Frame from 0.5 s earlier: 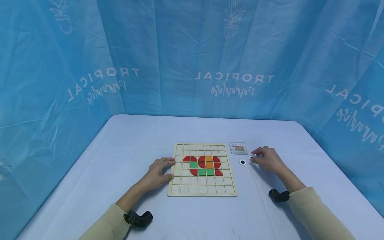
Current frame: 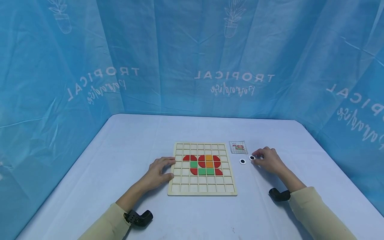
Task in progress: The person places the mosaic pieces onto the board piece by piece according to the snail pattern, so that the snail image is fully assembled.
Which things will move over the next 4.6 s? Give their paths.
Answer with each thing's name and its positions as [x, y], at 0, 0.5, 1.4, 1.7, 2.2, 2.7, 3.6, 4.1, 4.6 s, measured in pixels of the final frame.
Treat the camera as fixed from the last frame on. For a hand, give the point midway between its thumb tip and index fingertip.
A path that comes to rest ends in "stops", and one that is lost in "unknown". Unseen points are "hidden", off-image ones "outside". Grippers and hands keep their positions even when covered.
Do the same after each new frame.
round black-and-white eye piece: [253, 158] [252, 157] [202, 148] [194, 148] [193, 150] stops
right hand: [248, 158] [247, 157] [198, 149] [191, 149] [189, 151] [192, 149] [234, 158] [238, 161] [238, 161]

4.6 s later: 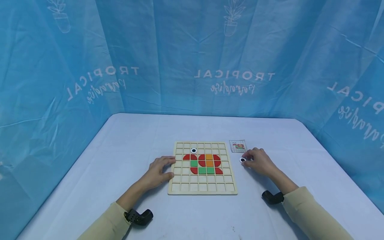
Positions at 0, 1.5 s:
round black-and-white eye piece: [243, 160] [185, 148]
right hand: [238, 160] [181, 148]

